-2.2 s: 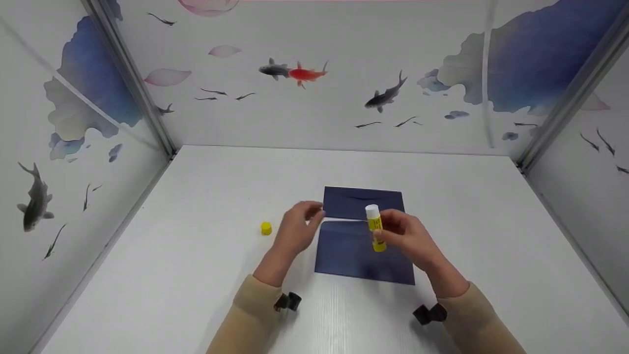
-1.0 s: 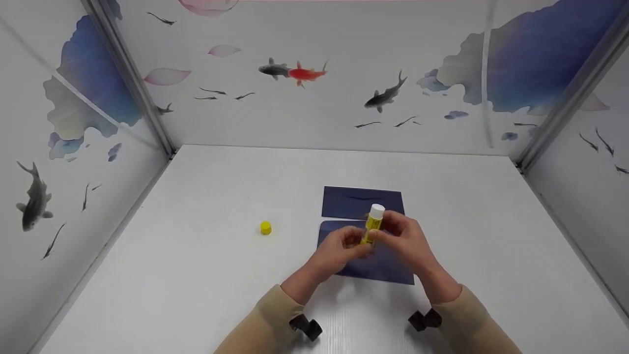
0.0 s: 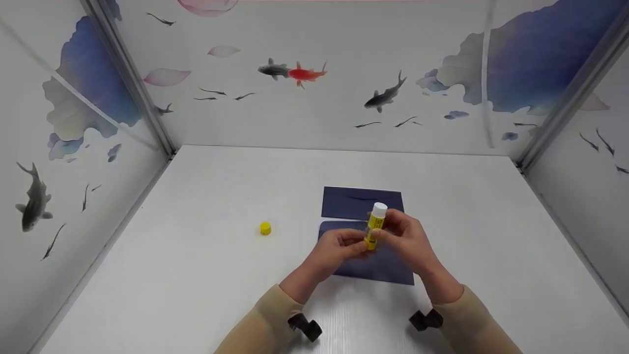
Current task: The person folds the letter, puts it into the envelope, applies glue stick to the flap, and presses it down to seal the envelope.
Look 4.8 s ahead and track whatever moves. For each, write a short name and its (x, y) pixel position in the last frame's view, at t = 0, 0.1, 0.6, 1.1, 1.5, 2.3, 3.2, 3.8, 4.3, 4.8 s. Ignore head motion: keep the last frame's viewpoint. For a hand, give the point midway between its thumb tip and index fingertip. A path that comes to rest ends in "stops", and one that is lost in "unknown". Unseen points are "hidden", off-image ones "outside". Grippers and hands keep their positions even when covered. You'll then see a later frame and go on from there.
yellow glue stick: (375, 226) (374, 226) (371, 228) (381, 219) (381, 220) (365, 232) (337, 226) (323, 227) (324, 226) (333, 228)
left hand: (376, 242) (374, 243) (370, 246) (367, 257) (357, 274) (356, 281) stops
right hand: (376, 224) (375, 225) (372, 230) (382, 220) (382, 219) (367, 229) (338, 227) (325, 230) (327, 230) (335, 229)

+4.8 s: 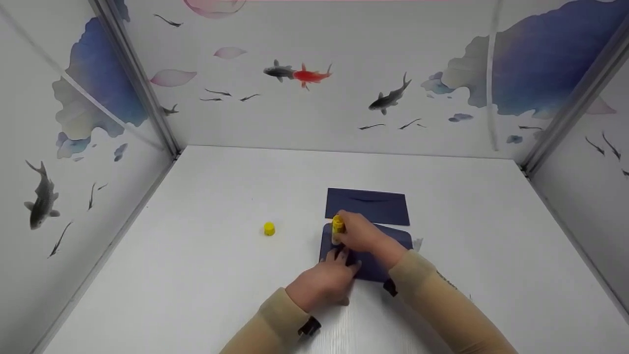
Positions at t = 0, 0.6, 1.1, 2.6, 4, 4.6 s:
yellow glue stick: (337, 229) (350, 229) (364, 231) (394, 235) (436, 211) (389, 214)
right hand: (339, 231) (351, 233) (365, 234) (394, 239) (429, 214) (392, 212)

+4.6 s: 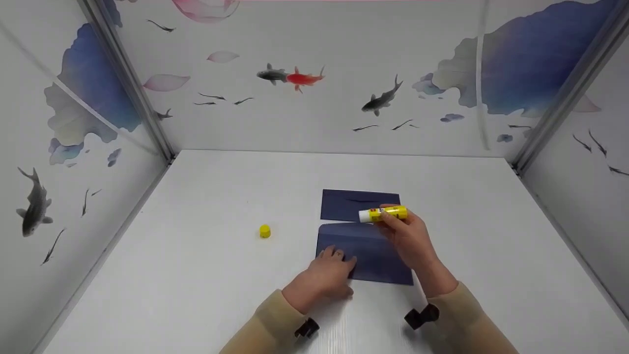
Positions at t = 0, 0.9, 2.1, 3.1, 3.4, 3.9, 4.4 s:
yellow glue stick: (383, 213) (368, 224) (368, 230) stops
left hand: (358, 275) (362, 226) (368, 249) (370, 248) (372, 248) (376, 249) (365, 240)
right hand: (386, 211) (371, 221) (371, 230) stops

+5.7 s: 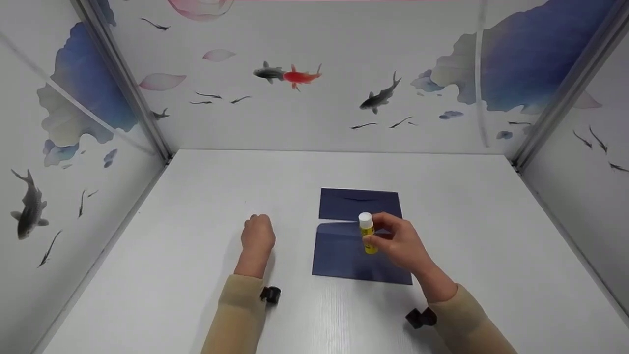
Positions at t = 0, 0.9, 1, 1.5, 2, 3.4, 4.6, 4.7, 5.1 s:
yellow glue stick: (368, 233) (368, 233) (369, 233) (368, 233) (365, 236) (366, 242) (406, 217) (414, 213) (453, 210)
yellow glue stick cap: hidden (294, 218) (304, 220) (338, 225) (348, 230) (355, 236) (395, 209) (404, 204) (445, 199)
left hand: (273, 229) (301, 216) (310, 215) (342, 219) (350, 224) (360, 234) (329, 235) (330, 236) (340, 258)
right hand: (367, 231) (367, 231) (367, 232) (367, 235) (364, 239) (365, 240) (407, 219) (415, 215) (452, 209)

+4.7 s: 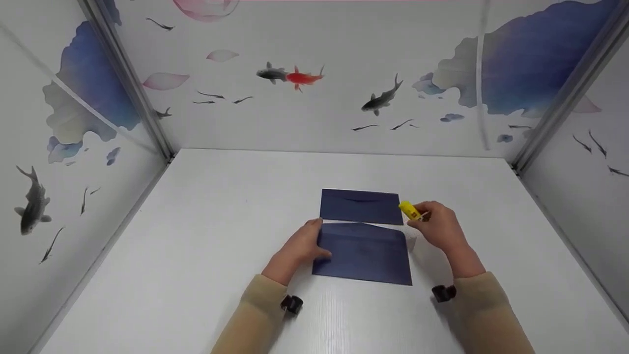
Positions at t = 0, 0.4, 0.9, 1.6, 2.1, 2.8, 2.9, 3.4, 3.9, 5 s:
yellow glue stick: (415, 214) (453, 211) (467, 219) (464, 222) stops
yellow glue stick cap: (405, 206) (445, 201) (462, 204) (458, 209) stops
left hand: (330, 236) (340, 258) (345, 281) (341, 283) unknown
right hand: (415, 217) (452, 211) (467, 217) (465, 221) (465, 220) (466, 219) (466, 219) (455, 209) (401, 236) (395, 249)

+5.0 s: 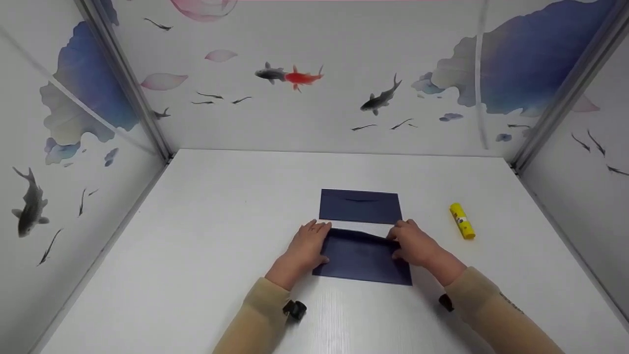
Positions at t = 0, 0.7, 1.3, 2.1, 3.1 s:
left hand: (333, 242) (335, 248) (358, 260) (349, 261) (337, 259)
right hand: (395, 248) (396, 251) (371, 259) (390, 263) (404, 259)

